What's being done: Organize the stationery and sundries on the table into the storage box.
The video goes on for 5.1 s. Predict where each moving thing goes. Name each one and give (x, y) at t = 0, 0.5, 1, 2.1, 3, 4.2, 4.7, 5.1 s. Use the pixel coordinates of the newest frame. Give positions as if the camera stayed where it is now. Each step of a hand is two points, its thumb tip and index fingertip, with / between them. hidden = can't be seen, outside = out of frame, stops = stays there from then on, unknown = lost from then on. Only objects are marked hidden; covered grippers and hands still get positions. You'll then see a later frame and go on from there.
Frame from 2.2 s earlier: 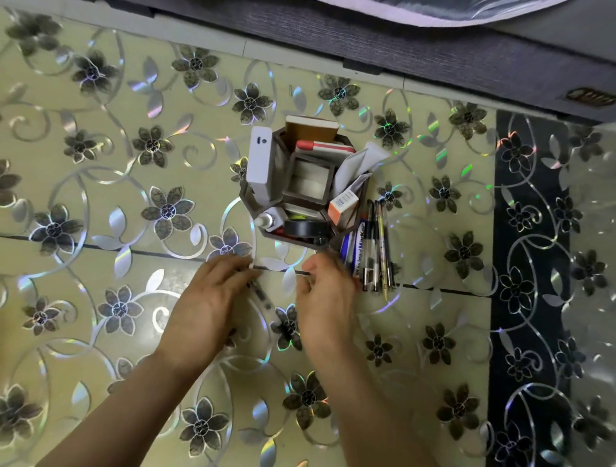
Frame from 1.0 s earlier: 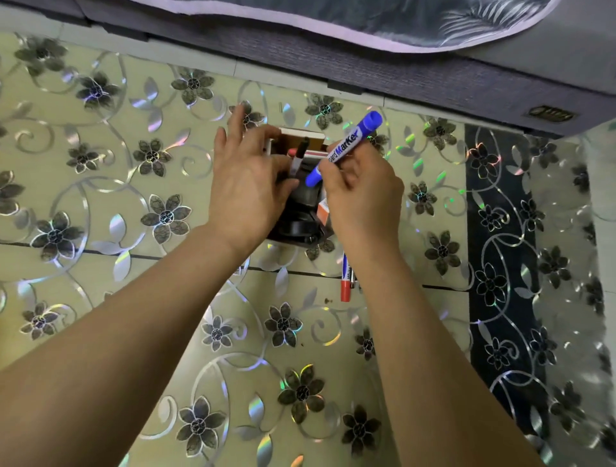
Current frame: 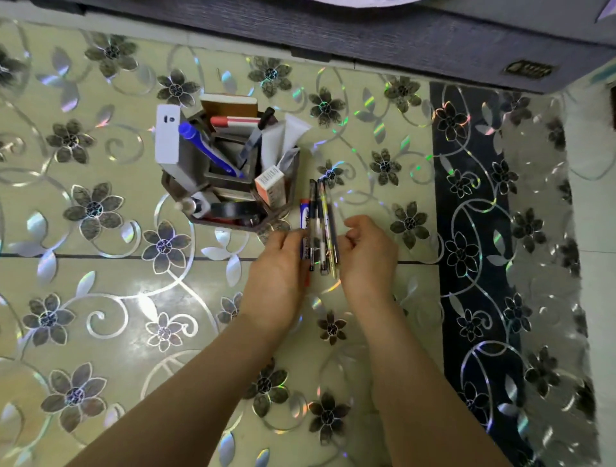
red-capped marker: (304, 229) (305, 232) (190, 120) (218, 119) (249, 155) stops
slim translucent gray pen: (329, 223) (332, 228) (326, 214) (233, 126) (237, 113) stops
yellow pencil: (326, 231) (326, 231) (326, 231) (326, 231) (320, 218) (306, 113) (251, 145) (253, 160)
black gel pen: (313, 223) (313, 223) (313, 223) (313, 223) (313, 223) (212, 220) (207, 82) (223, 122)
left hand: (305, 259)/(310, 233) (301, 261)/(301, 233) (211, 150)/(197, 112) (211, 152)/(198, 78) (247, 204)/(251, 170) (238, 272)/(233, 256) (222, 138)/(211, 121) (224, 126)/(223, 112)
right hand: (348, 238)/(348, 220) (327, 243)/(334, 246) (330, 240)/(331, 236) (239, 155)/(240, 127) (321, 240)/(329, 238) (286, 123)/(285, 127) (243, 147)/(246, 142) (270, 154)/(259, 130)

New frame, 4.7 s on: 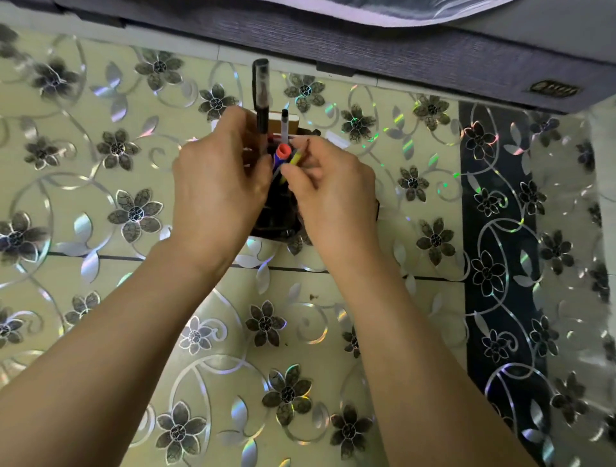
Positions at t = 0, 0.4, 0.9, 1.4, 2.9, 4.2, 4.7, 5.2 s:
yellow pencil: (294, 160) (294, 174) outside stops
black gel pen: (261, 101) (273, 139) (281, 141) hidden (262, 145) hidden hidden hidden
black gel pen: hidden hidden (366, 221) (341, 124) (268, 123) hidden hidden hidden
brown hexagonal desk organizer: (277, 195) (277, 195) (277, 195) (277, 195) (269, 186) (372, 216) (542, 233) (566, 236)
left hand: (271, 154)/(261, 137) (276, 143)/(274, 129) (271, 146)/(268, 122) (288, 162)/(289, 132) (227, 190)/(235, 162) (332, 206)/(338, 197) (515, 192)/(526, 189) (542, 196)/(565, 198)
right hand: (288, 162)/(289, 156) (312, 169)/(303, 146) (372, 242)/(377, 220) (325, 135)/(328, 132) (331, 192)/(343, 147) (428, 238)/(434, 203) (569, 276)/(592, 260) (585, 282)/outside

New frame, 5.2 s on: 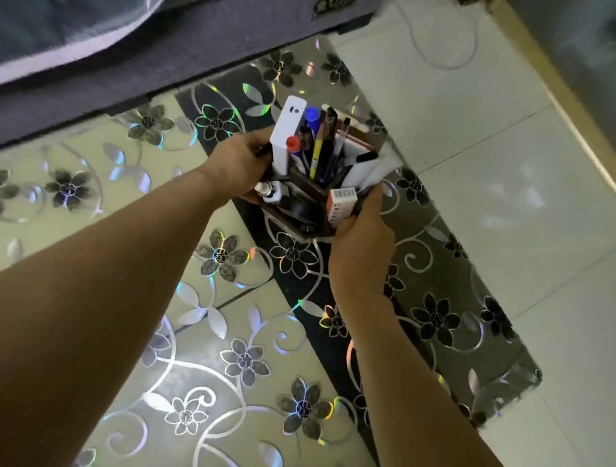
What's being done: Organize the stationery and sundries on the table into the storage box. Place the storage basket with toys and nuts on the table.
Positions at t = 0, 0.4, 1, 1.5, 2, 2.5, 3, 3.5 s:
white basket of toys and nuts: hidden hidden hidden outside outside outside (381, 402) (421, 355)
left hand: (274, 154)/(291, 144) (160, 271)/(155, 227) unknown
right hand: (351, 220)/(380, 185) (271, 286)/(308, 236) outside outside outside outside (412, 443)/(441, 399) (447, 400)/(469, 373)

